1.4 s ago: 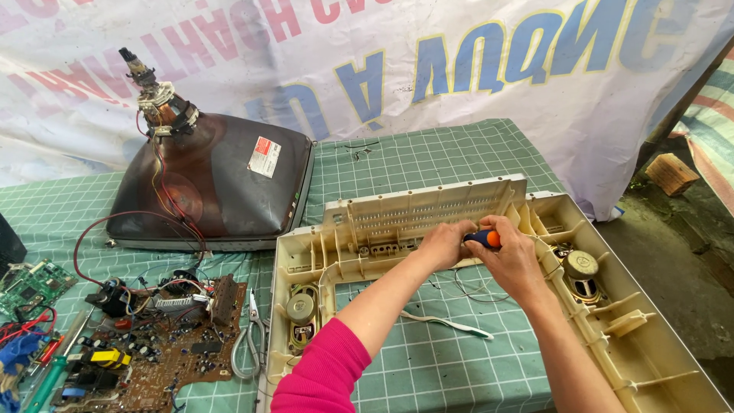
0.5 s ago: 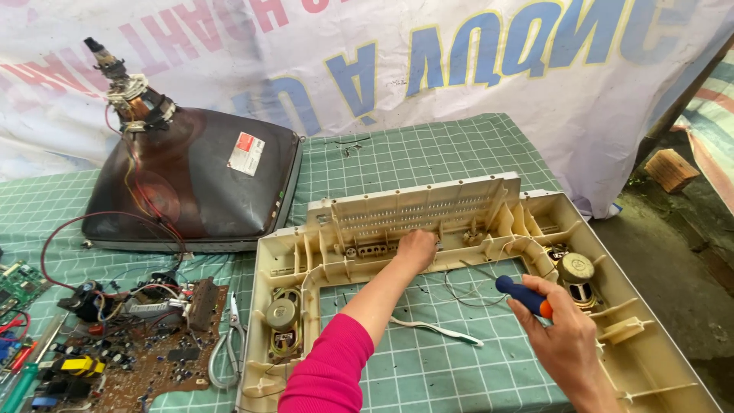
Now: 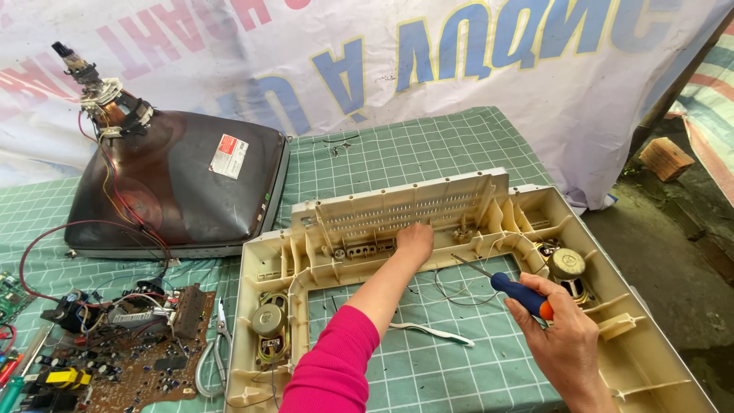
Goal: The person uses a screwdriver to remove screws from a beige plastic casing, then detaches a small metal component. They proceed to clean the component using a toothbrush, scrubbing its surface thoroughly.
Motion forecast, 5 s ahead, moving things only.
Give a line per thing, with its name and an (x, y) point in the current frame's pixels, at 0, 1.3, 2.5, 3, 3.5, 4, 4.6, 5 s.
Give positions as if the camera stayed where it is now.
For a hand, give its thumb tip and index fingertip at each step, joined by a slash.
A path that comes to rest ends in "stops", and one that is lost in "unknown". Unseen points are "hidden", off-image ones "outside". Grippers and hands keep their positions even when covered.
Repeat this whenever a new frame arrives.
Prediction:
left hand: (417, 242)/(423, 245) (425, 243)/(425, 250) (419, 244)/(422, 243) (426, 243)/(422, 248) (418, 243)/(421, 241) (431, 241)/(421, 244) (423, 231)/(419, 241) (358, 286)/(359, 295)

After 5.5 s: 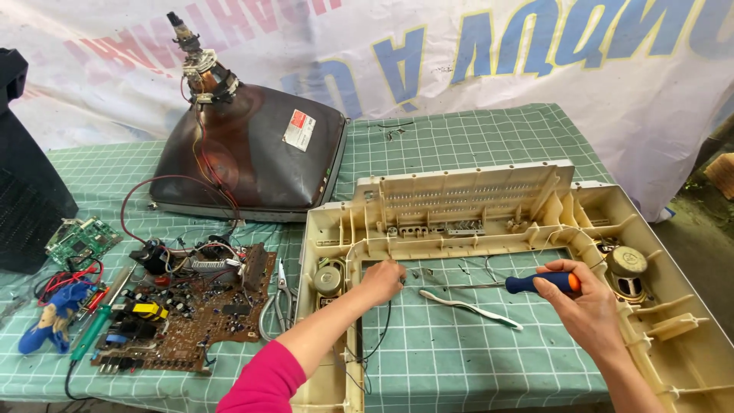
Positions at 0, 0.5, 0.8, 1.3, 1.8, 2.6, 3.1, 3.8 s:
blue and orange screwdriver: (518, 285) (508, 286) (498, 293) stops
small silver button strip component: (464, 227) (464, 227) (464, 227) (464, 227) (455, 228) (442, 259) (425, 345) (413, 346)
left hand: (400, 288)/(402, 280) (363, 320)/(363, 310) (359, 320)/(359, 313) (358, 320)/(357, 312) (358, 320)/(355, 313) (356, 309)/(356, 294) (403, 361)/(408, 356) (380, 339)/(398, 332)
right hand: (537, 283)/(545, 271) (537, 281)/(541, 282) (518, 296)/(525, 293) (457, 239)/(459, 228) (462, 232)/(464, 234) (451, 265)/(448, 254) (445, 339)/(433, 330) (431, 347)/(420, 336)

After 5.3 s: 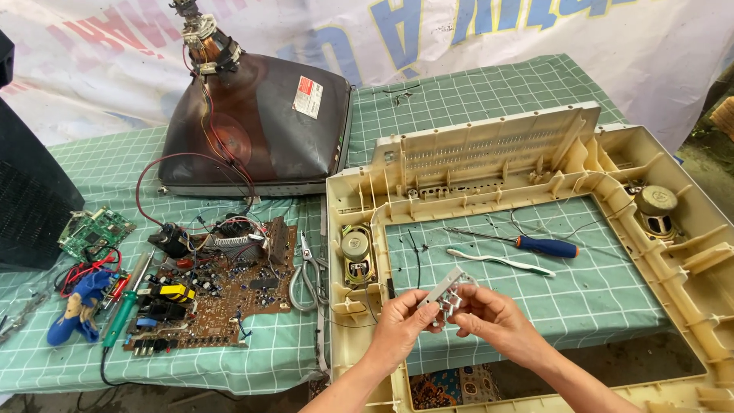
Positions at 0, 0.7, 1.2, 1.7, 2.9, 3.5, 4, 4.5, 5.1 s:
right hand: (458, 319)/(448, 290) (456, 321)/(457, 313) (455, 320)/(455, 303) (463, 310)/(463, 295) (465, 310)/(472, 294) (469, 303)/(471, 293) (466, 306)/(467, 290) (453, 319)/(457, 314) (446, 324)/(454, 310)

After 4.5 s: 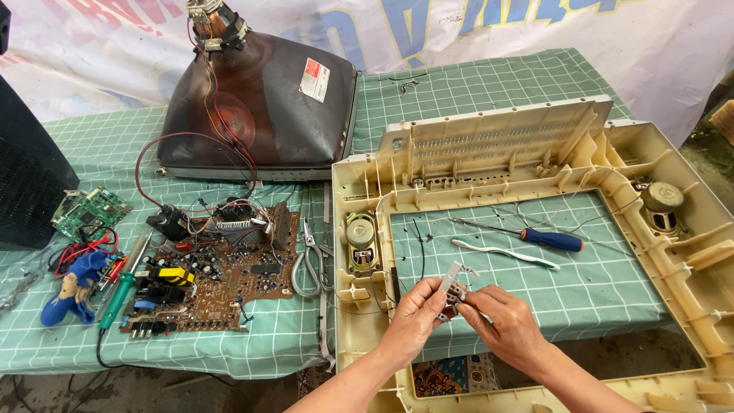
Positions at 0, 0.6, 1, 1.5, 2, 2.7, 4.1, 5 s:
small silver button strip component: (451, 289) (443, 285) (444, 286) (444, 286) (442, 283) (441, 280) (462, 244) (445, 223)
white and green toothbrush: (506, 252) (506, 252) (506, 252) (506, 252) (506, 252) (506, 252) (506, 252) (506, 223)
left hand: (445, 293)/(457, 288) (438, 286)/(451, 285) (441, 290)/(448, 284) (441, 291)/(448, 283) (440, 290)/(444, 283) (441, 291)/(445, 282) (457, 263)/(463, 260) (442, 243)/(445, 237)
right hand: (461, 308)/(464, 304) (453, 314)/(461, 300) (454, 311)/(459, 301) (456, 311)/(461, 313) (455, 310)/(455, 298) (457, 309)/(458, 303) (464, 285)/(464, 268) (531, 244)/(522, 230)

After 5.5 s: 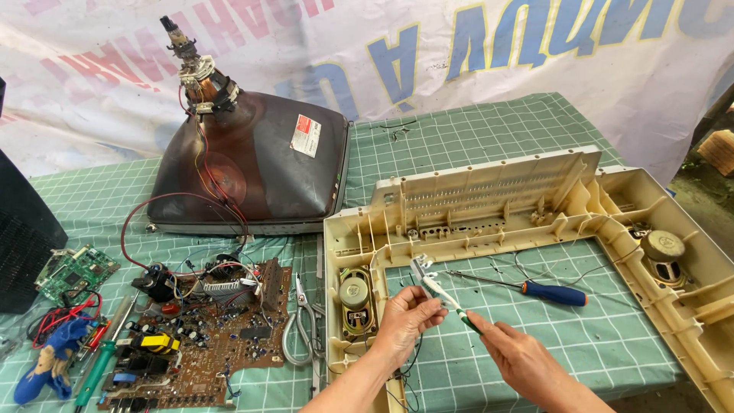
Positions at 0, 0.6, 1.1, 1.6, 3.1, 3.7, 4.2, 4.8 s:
small silver button strip component: (424, 279) (423, 277) (440, 289) (418, 274) (431, 279) (426, 279) (469, 311) (479, 309)
white and green toothbrush: (454, 305) (456, 308) (467, 305) (456, 311) (474, 301) (465, 309) (484, 286) (513, 277)
left hand: (437, 302)/(434, 296) (442, 307)/(436, 300) (449, 313)/(446, 307) (436, 301)/(433, 294) (440, 305)/(439, 297) (438, 304)/(437, 296) (450, 323)/(452, 309) (451, 317)/(455, 312)
right hand: (486, 341)/(471, 309) (483, 342)/(470, 311) (487, 337)/(474, 305) (481, 340)/(469, 311) (499, 328)/(487, 303) (490, 338)/(476, 313) (494, 324)/(494, 307) (506, 312)/(510, 301)

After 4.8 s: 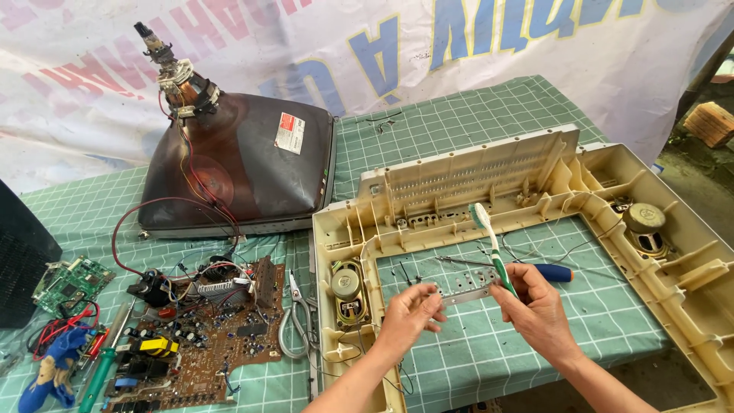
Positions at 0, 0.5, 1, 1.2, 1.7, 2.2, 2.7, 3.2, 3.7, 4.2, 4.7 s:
small silver button strip component: (467, 289) (434, 269) (423, 261) (423, 259) (422, 263) (424, 257) (424, 257) (420, 260) (421, 261) (427, 263) (432, 267)
white and green toothbrush: (497, 256) (480, 275) (472, 280) (465, 286) (475, 274) (464, 293) (469, 285) (486, 266) (470, 281) (474, 286) (468, 292)
left hand: (440, 299)/(444, 295) (418, 284)/(421, 279) (407, 277)/(410, 275) (409, 279)/(411, 273) (415, 282)/(414, 274) (414, 282)/(413, 273) (414, 283)/(413, 274) (403, 277)/(408, 273) (401, 274)/(405, 276) (406, 276)/(410, 277) (410, 278)/(413, 280)
right hand: (492, 290)/(495, 279) (487, 300)/(490, 284) (485, 304)/(479, 282) (482, 307)/(476, 284) (490, 303)/(486, 278) (483, 310)/(476, 288) (488, 307)/(481, 284) (500, 295)/(496, 270) (491, 299)/(483, 277) stops

